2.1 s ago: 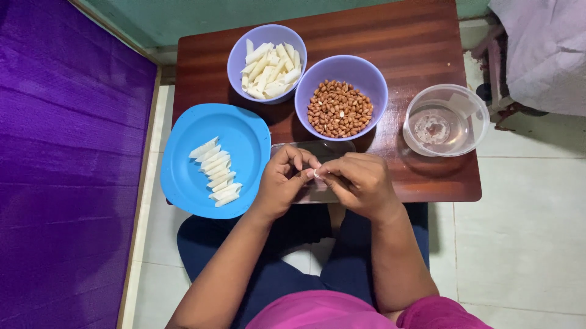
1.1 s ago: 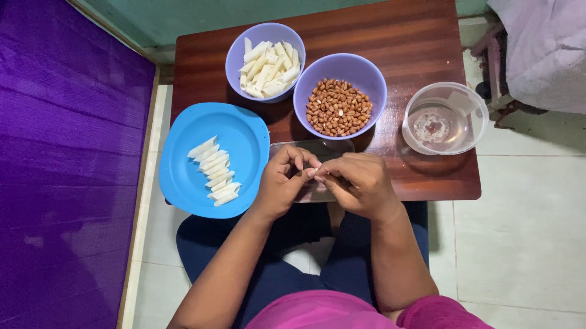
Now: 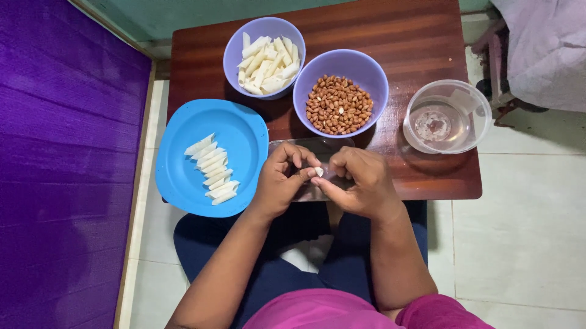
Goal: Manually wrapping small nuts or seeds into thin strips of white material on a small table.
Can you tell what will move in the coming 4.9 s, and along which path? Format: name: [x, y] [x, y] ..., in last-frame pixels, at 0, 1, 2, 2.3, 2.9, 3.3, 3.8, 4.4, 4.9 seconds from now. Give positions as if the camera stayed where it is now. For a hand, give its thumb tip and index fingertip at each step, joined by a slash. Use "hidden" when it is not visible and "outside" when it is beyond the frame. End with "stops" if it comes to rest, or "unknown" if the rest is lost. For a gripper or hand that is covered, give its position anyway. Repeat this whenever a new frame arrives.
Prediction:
right hand: [314, 176]/[332, 173] [310, 185]/[338, 184] [310, 181]/[316, 154] [312, 185]/[319, 143] [313, 180]/[325, 167] [311, 180]/[316, 150] [313, 179]/[321, 170] [313, 178]/[326, 178] [316, 177]/[333, 184]

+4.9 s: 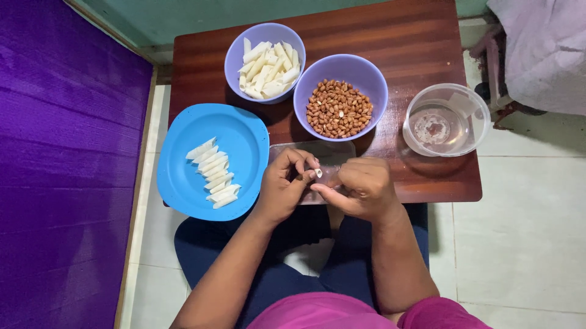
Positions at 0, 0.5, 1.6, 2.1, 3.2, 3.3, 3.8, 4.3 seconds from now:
right hand: [315, 181]/[332, 188] [315, 186]/[319, 143] [316, 180]/[333, 184] [313, 184]/[318, 172] [314, 184]/[332, 188] [314, 181]/[322, 179] [312, 184]/[350, 196] [319, 171]/[315, 151]

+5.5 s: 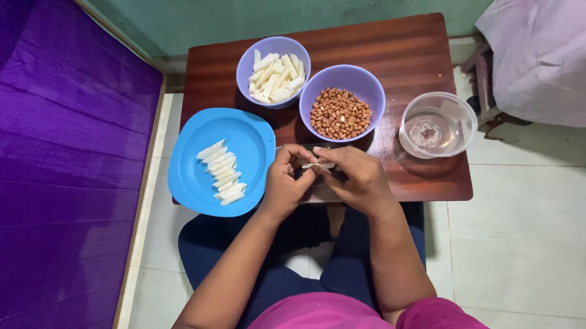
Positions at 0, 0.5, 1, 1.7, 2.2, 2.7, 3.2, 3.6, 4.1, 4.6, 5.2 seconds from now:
white pasta-like tube: [319, 165] [318, 169] [317, 169] [316, 169] [316, 172] [318, 174] [317, 175] [316, 175] [318, 175] [319, 174] [312, 188]
left hand: [316, 168]/[308, 158] [315, 171]/[307, 157] [316, 171]/[310, 157] [312, 172]/[310, 167] [311, 176]/[311, 171] [312, 178]/[310, 174] [312, 179]/[311, 173] [314, 179]/[313, 168] [306, 183]/[307, 163] [310, 205]/[302, 182] [278, 225]/[270, 224]
right hand: [321, 166]/[317, 151] [318, 174]/[313, 157] [318, 177]/[320, 170] [319, 175]/[321, 167] [318, 180]/[321, 174] [321, 182]/[325, 171] [322, 182]/[324, 173] [322, 182]/[326, 174] [322, 181]/[327, 174] [322, 181]/[323, 173] [311, 187]/[316, 186]

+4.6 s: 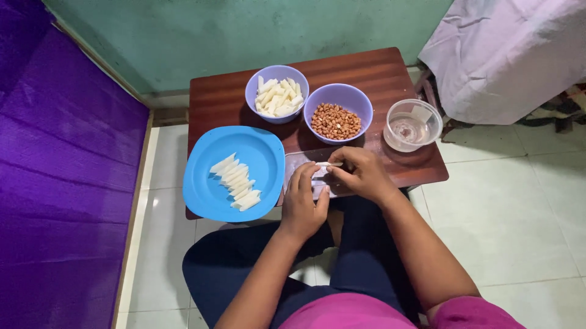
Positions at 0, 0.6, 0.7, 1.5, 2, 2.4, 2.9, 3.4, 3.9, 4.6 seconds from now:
white pasta-like tube: [329, 164] [332, 167] [326, 166] [237, 179] [227, 192] [227, 191] [230, 192] [231, 192] [229, 192] hidden
left hand: [327, 188]/[320, 167] [311, 197]/[306, 194] [300, 193]/[294, 189] [210, 191]/[206, 178] [217, 198]/[219, 188] [220, 202]/[224, 187] [221, 202]/[229, 189] [222, 202]/[229, 191] [218, 202]/[227, 191] [225, 204]/[215, 173]
right hand: [331, 170]/[332, 163] [331, 167]/[335, 165] [327, 167]/[330, 163] [243, 180]/[244, 177] [238, 190]/[239, 188] [237, 193]/[238, 191] [239, 192]/[243, 190] [238, 192]/[241, 185] [234, 187]/[241, 183] [232, 189]/[222, 161]

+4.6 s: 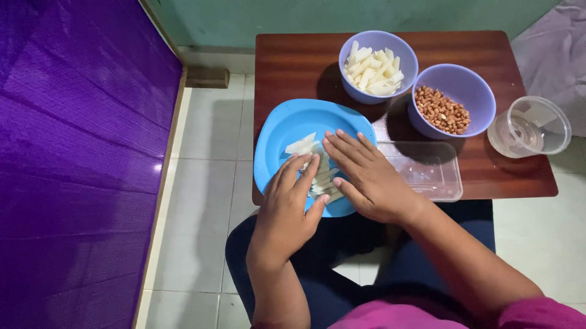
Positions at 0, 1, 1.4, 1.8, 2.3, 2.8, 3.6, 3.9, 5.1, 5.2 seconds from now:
small bunch of white pasta-like tubes: [301, 144] [301, 144] [301, 144] [301, 144] [301, 144] [301, 144] [298, 141] [296, 140] [363, 162] [371, 166]
left hand: [326, 198]/[318, 158] [329, 199]/[314, 158] [327, 199]/[312, 158] [329, 197]/[310, 159] [316, 186]/[292, 154] [299, 177]/[283, 149] [289, 172]/[280, 147] [289, 172]/[280, 146] [329, 197]/[355, 150] [340, 196]/[368, 156]
right hand: [335, 180]/[322, 144] [330, 191]/[324, 145] [329, 191]/[325, 144] [328, 191]/[326, 143] [326, 179]/[330, 132] [325, 161]/[319, 127] [304, 140]/[300, 137] [305, 135]/[300, 133] [381, 161]/[373, 153] [387, 169]/[381, 161]

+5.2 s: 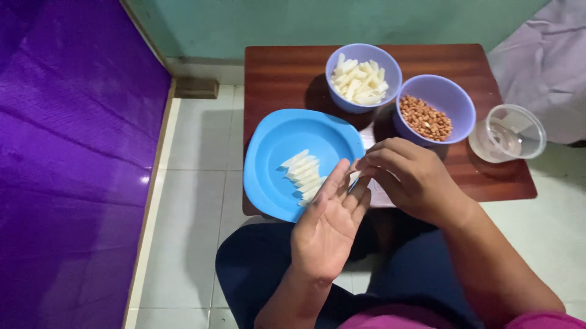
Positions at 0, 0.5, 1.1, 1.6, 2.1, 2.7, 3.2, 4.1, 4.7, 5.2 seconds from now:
small bunch of white pasta-like tubes: [354, 171] [401, 180] [413, 184] [410, 184] [412, 185] [415, 165] [421, 163] [422, 178] [419, 194] [417, 193]
left hand: [324, 199]/[350, 161] [379, 192]/[384, 160] [392, 191]/[393, 158] [394, 189]/[391, 158] [397, 189]/[394, 158] [434, 205]/[422, 168] [415, 182]/[422, 165] [419, 192]/[420, 180] stops
right hand: [369, 173]/[362, 165] [409, 176]/[408, 177] [412, 178]/[414, 173] [411, 179]/[412, 173] [412, 183]/[415, 177] [415, 173]/[417, 167] [420, 181]/[421, 175] [419, 188]/[424, 182] [419, 191]/[421, 183] [416, 192]/[421, 189]

